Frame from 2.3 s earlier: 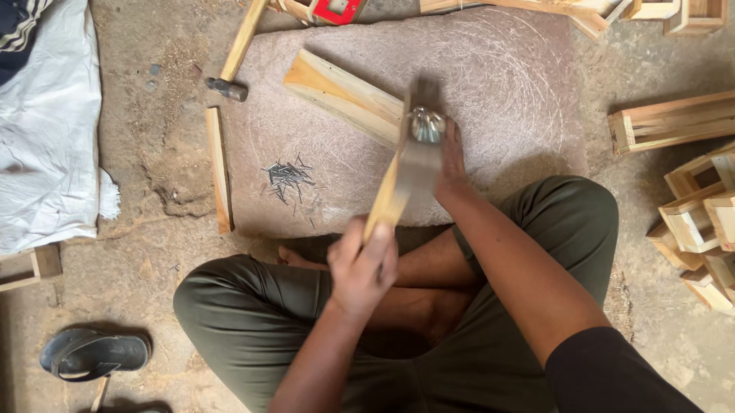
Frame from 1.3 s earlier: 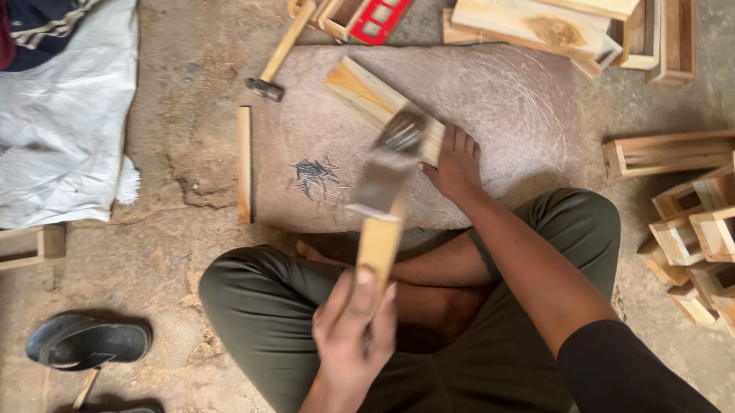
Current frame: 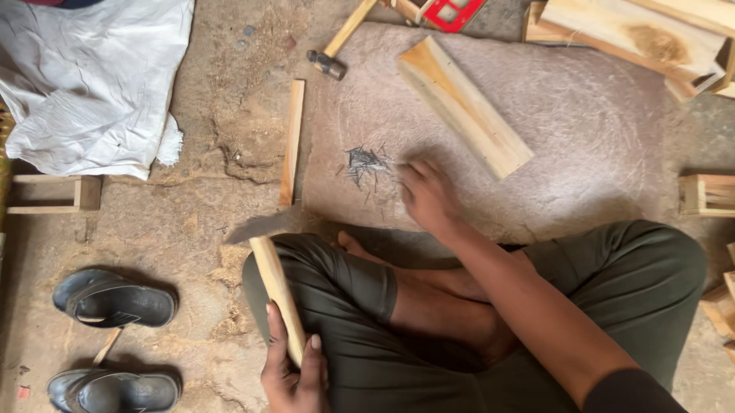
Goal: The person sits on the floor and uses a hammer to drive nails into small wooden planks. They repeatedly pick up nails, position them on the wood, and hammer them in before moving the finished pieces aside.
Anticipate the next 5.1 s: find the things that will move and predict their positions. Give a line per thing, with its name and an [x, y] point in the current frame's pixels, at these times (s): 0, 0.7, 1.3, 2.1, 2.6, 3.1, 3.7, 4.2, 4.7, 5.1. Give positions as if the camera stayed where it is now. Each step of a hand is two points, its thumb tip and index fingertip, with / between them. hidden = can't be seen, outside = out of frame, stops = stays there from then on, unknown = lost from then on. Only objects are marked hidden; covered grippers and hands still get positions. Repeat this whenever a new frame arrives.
cross-peen hammer with wooden handle: [277, 289] [255, 274] [258, 279] hidden hidden [247, 267] [263, 265] [270, 257] stops
pale wooden box with orange streak: [465, 107] [465, 107] [465, 107] [465, 107] [459, 102] [436, 159] [437, 152] stops
small steel nail: hidden [388, 158] [427, 177] hidden hidden hidden [497, 138] stops
left hand: [315, 338]/[270, 302] [301, 331]/[248, 306] [296, 329]/[245, 301] unknown
right hand: [401, 183]/[398, 168] [390, 164]/[393, 158] [427, 182]/[420, 175] [488, 182]/[494, 175] [491, 122]/[491, 115] [483, 141]/[482, 137] [500, 138]/[501, 130] [493, 136]/[496, 126] stops

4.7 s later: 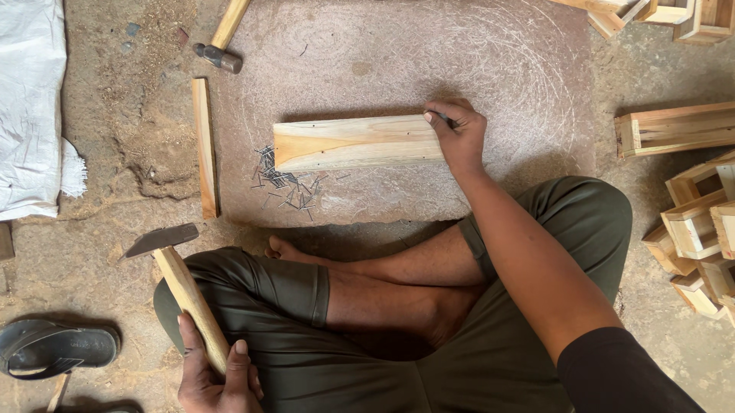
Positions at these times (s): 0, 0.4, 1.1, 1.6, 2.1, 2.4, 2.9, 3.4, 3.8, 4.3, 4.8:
cross-peen hammer with wooden handle: [187, 296] [189, 296] [190, 296] [189, 296] [221, 286] [391, 179] [417, 142] [388, 166] [312, 259] [340, 251] [430, 151]
pale wooden box with orange streak: [359, 143] [359, 143] [359, 143] [359, 143] [359, 143] [359, 143] [359, 143] [359, 143] [361, 148] [381, 113] [384, 109]
left hand: [239, 346]/[187, 319] [241, 347]/[187, 318] [242, 345]/[188, 316] [240, 346]/[186, 316] [271, 333]/[215, 304] [385, 245]/[380, 196] [400, 207]/[409, 152] [379, 236]/[378, 183] [330, 324]/[305, 279] [353, 311]/[332, 265] [405, 217]/[415, 168]
right hand: [426, 115]/[426, 105] [426, 117]/[424, 108] [424, 118]/[425, 109] [422, 119]/[422, 110] [421, 115]/[421, 108] [423, 117]/[431, 97] [420, 116]/[442, 91] [412, 131]/[439, 88] [408, 179]/[422, 118] [412, 163]/[445, 112] [419, 162]/[464, 107]

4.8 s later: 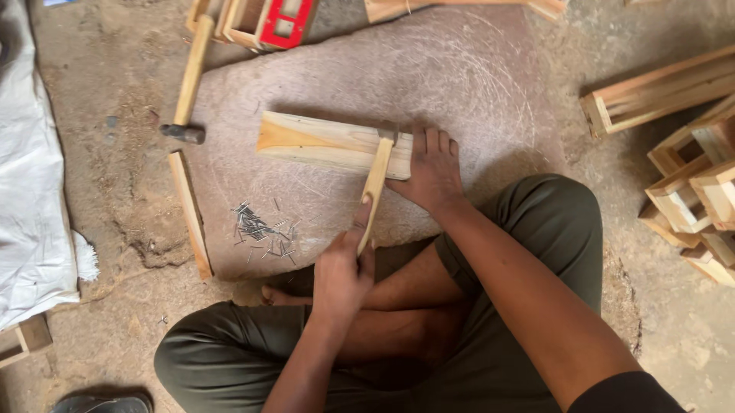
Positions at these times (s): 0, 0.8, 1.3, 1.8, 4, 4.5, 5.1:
cross-peen hammer with wooden handle: [376, 181] [380, 162] [377, 163] [380, 173] hidden hidden [176, 365]
pale wooden box with orange streak: [339, 146] [337, 145] [334, 137] [338, 142] outside hidden hidden
yellowish wooden box with dark knot: hidden hidden hidden hidden outside outside [471, 57]
left hand: [365, 248]/[362, 201] [369, 227]/[371, 180] [370, 233]/[367, 198] [368, 228]/[369, 192] unknown
right hand: [386, 186]/[418, 126] [385, 183]/[414, 133] [384, 185]/[414, 132] [384, 187]/[414, 134] outside outside [529, 120]/[545, 96]

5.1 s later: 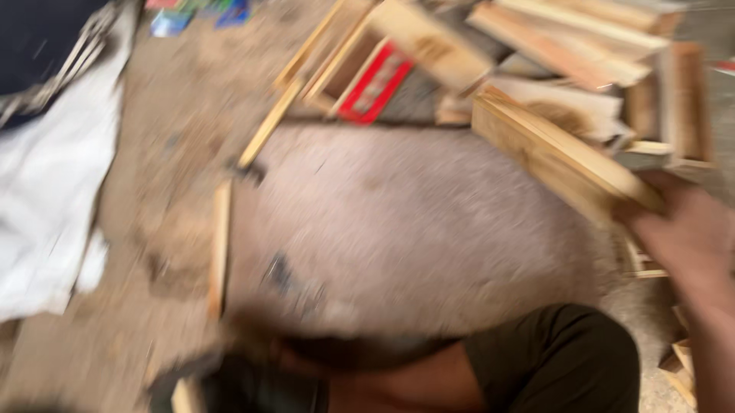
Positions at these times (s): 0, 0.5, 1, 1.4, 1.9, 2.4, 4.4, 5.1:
cross-peen hammer with wooden handle: [184, 397] [207, 412] [217, 404] [222, 408] [222, 400] [217, 402] [216, 392] [206, 394]
yellowish wooden box with dark knot: [563, 158] [351, 236] stops
small steel nail: hidden hidden hidden [298, 255] [335, 223] [331, 228] [327, 227] [322, 231]
left hand: [311, 396]/[286, 363] outside outside outside outside outside outside/[203, 409] unknown
right hand: [606, 227]/[621, 209] [399, 255]/[398, 225] [307, 261]/[302, 258] [306, 261]/[308, 259] [339, 227]/[335, 221] [331, 230]/[328, 225] [328, 231]/[331, 223] [323, 235]/[326, 227]

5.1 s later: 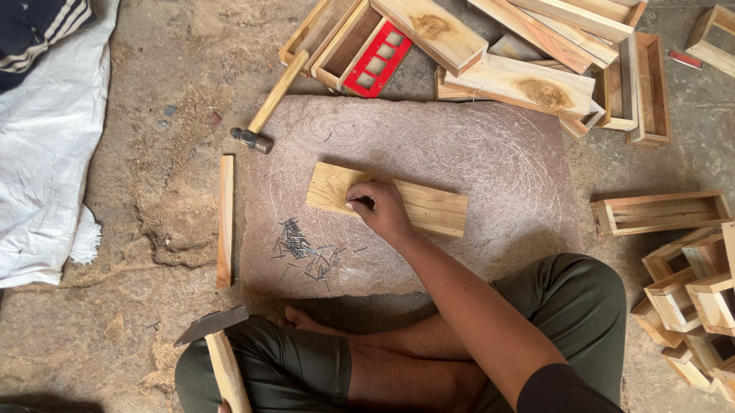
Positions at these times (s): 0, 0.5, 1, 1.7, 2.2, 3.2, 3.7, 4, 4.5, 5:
cross-peen hammer with wooden handle: [236, 371] [232, 371] [233, 374] [247, 368] [332, 233] [316, 245] [329, 240] [339, 231] [331, 232] [339, 242]
yellowish wooden box with dark knot: [387, 200] [387, 200] [387, 200] [387, 200] [387, 200] [387, 200] [387, 200] [387, 200] [387, 200] [405, 204]
right hand: [347, 205]/[350, 197] [349, 199]/[350, 192] [346, 201]/[346, 194] [344, 203]/[345, 199] [344, 206]/[350, 188] [341, 203]/[348, 197] [342, 206]/[349, 188] [342, 208]/[351, 181] [341, 208]/[350, 183] [377, 228]/[389, 172]

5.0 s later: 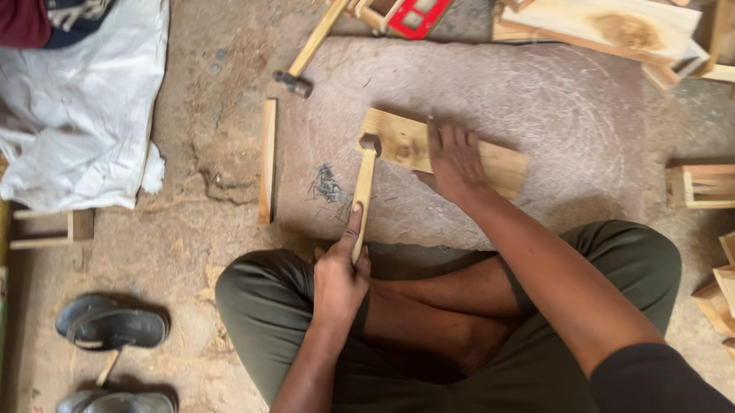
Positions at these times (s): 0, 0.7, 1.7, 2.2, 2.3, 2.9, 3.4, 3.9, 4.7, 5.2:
cross-peen hammer with wooden handle: [363, 189] [419, 144] [428, 141] [417, 163] [423, 154] [415, 171] [413, 181] [406, 176] [410, 156] [244, 293]
yellowish wooden box with dark knot: [443, 154] [474, 152] [473, 152] [472, 154] [470, 153] [469, 153] [469, 152] [468, 149] [466, 138] [470, 148]
left hand: [364, 253]/[355, 207] [396, 226]/[402, 180] [400, 225]/[411, 180] [400, 236]/[405, 188] [402, 232]/[406, 189] [400, 229]/[405, 192] [401, 229]/[403, 190] [410, 237]/[403, 195] [402, 225]/[403, 189] [288, 347]/[241, 314]
right hand: [417, 178]/[435, 116] [437, 170]/[467, 123] [437, 171]/[465, 123] [434, 172]/[464, 126] [434, 172]/[464, 125] [433, 169]/[462, 124] [433, 169]/[462, 122] [434, 167]/[464, 121] [435, 162]/[460, 116] [411, 177]/[410, 154]

